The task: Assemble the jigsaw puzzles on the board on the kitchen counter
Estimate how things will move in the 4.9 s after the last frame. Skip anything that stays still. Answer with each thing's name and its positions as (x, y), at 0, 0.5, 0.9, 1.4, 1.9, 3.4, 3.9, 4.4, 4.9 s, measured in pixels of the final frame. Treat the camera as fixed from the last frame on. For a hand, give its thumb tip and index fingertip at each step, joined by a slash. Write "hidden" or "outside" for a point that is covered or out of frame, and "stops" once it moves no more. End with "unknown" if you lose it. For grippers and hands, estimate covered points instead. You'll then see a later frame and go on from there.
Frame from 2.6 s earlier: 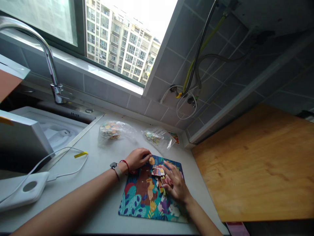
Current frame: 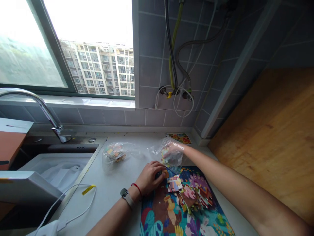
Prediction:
clear plastic bag: (168, 152) (171, 155) (170, 153) (173, 158) (172, 151) (160, 156) (157, 150) (156, 144) (155, 144)
bunch of yellow-green puzzle pieces: (166, 153) (171, 158) (168, 157) (170, 163) (168, 159) (165, 168) (175, 173) (202, 165) (200, 178)
left hand: (165, 173)/(167, 172) (165, 177)/(169, 175) (165, 176)/(168, 175) (165, 176)/(168, 175) (163, 170)/(163, 160) unknown
right hand: (163, 158)/(164, 154) (166, 163)/(165, 157) (164, 163)/(164, 156) (166, 163)/(167, 159) (166, 154)/(166, 153) (160, 171)/(158, 161) (175, 169)/(166, 160) (198, 159)/(193, 153) (192, 169)/(187, 167)

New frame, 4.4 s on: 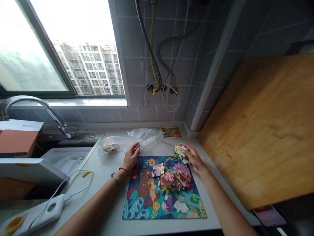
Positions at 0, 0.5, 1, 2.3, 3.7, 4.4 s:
bunch of yellow-green puzzle pieces: (181, 153) (176, 163) (175, 166) (179, 166) (171, 162) (174, 160)
red-brown and purple puzzle piece: hidden hidden hidden hidden (160, 170) (155, 166)
left hand: (141, 147)/(139, 144) (140, 148)/(140, 148) (170, 198)/(165, 167) (178, 196)/(183, 177) (162, 175)/(165, 163) (157, 163)/(157, 158)
right hand: (179, 149)/(178, 144) (174, 158)/(171, 156) (175, 153)/(172, 154) (188, 145)/(186, 148) (172, 164)/(171, 157) (178, 153)/(180, 154)

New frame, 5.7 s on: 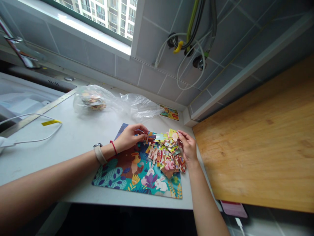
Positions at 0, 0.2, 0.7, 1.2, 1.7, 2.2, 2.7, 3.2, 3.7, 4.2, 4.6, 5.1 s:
red-brown and purple puzzle piece: (151, 137) (151, 137) (150, 138) (149, 138) (142, 146) (137, 153) stops
red and orange puzzle piece: hidden hidden hidden hidden hidden (182, 166) (188, 164) (144, 151) (141, 141) (140, 139) (140, 138) (141, 142)
left hand: (148, 136)/(147, 134) (148, 137)/(147, 134) (149, 136)/(147, 134) (148, 135)/(147, 135) (141, 139)/(144, 142) (139, 136)/(143, 139) (139, 137)/(143, 140) (131, 138)/(134, 139) (131, 158)/(140, 134) (129, 161)/(139, 129) (128, 159)/(137, 138) (130, 155)/(135, 147)
right hand: (178, 133)/(177, 131) (178, 134)/(178, 132) (177, 134)/(177, 133) (178, 133)/(177, 133) (180, 134)/(179, 132) (184, 150)/(184, 149) (185, 169)/(187, 159) (147, 161)/(144, 146) (148, 146)/(142, 140) (144, 145)/(141, 138) (144, 145)/(143, 139) (144, 148)/(142, 140)

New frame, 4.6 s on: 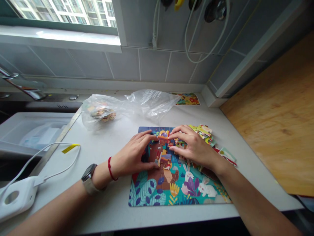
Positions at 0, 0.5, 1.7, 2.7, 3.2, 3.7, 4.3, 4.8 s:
red-brown and purple puzzle piece: (163, 161) (163, 158) (144, 150) (149, 151) (152, 151) (150, 161) stops
red and orange puzzle piece: (164, 140) (166, 144) (159, 149) (162, 148) (163, 151) (160, 156) (160, 159) (161, 158)
pink and brown puzzle piece: hidden hidden hidden hidden (186, 152) (180, 150) (164, 149) (160, 146)
left hand: (158, 167)/(160, 141) (159, 162)/(161, 152) (150, 153)/(153, 146) (153, 160)/(161, 151) (155, 157)/(158, 155) (156, 152)/(158, 152) (159, 156)/(159, 151) (154, 148)/(152, 151)
right hand: (171, 146)/(167, 140) (171, 150)/(166, 142) (172, 154)/(162, 150) (185, 134)/(191, 142) (185, 163)/(184, 147) (182, 154)/(175, 144) (169, 148)/(166, 145) (168, 146)/(164, 140)

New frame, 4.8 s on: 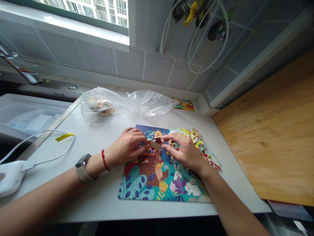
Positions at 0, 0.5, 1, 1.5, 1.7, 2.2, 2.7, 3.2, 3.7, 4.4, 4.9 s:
red and orange puzzle piece: (154, 156) (156, 156) (157, 155) (157, 155) (157, 155) (153, 152) (153, 152) (153, 153) (152, 153) (154, 164) (154, 164)
pink and brown puzzle piece: (156, 144) (167, 129) stops
red barn-window puzzle piece: hidden hidden hidden (177, 146) (170, 148) (164, 149) (163, 148) (164, 154) (161, 154) (167, 137) (163, 136)
left hand: (149, 146)/(146, 149) (152, 159)/(152, 153) (151, 162)/(154, 156) (150, 163)/(155, 154) (150, 162)/(155, 152) (150, 170)/(158, 139) (151, 165)/(157, 148) (150, 166)/(154, 148) (148, 165)/(148, 150) (148, 166)/(147, 150) (149, 173)/(148, 156)
right hand: (163, 145)/(160, 139) (181, 126)/(181, 119) (183, 164)/(179, 148) (181, 152)/(170, 142) (172, 151)/(162, 146) (166, 156)/(159, 142) (168, 158)/(161, 145) (170, 165)/(165, 161) (167, 165)/(165, 165) (170, 147)/(165, 135) (191, 169)/(186, 148)

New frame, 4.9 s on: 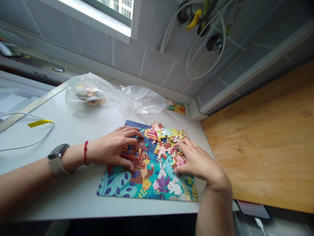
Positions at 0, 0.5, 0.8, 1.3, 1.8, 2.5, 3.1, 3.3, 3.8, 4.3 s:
left hand: (134, 170)/(135, 152) (129, 138)/(142, 137) (124, 129)/(137, 125) (130, 127)/(135, 127) (131, 129)/(135, 130) (131, 129)/(134, 131) (132, 130)/(134, 131) (132, 131)/(134, 132) stops
right hand: (176, 169)/(173, 148) (187, 159)/(185, 148) (164, 170)/(159, 155) (165, 150)/(158, 139) (166, 157)/(163, 143) (195, 140)/(191, 136) (189, 159)/(190, 148) (184, 164)/(185, 149) (187, 159)/(180, 149) (203, 157)/(203, 152)

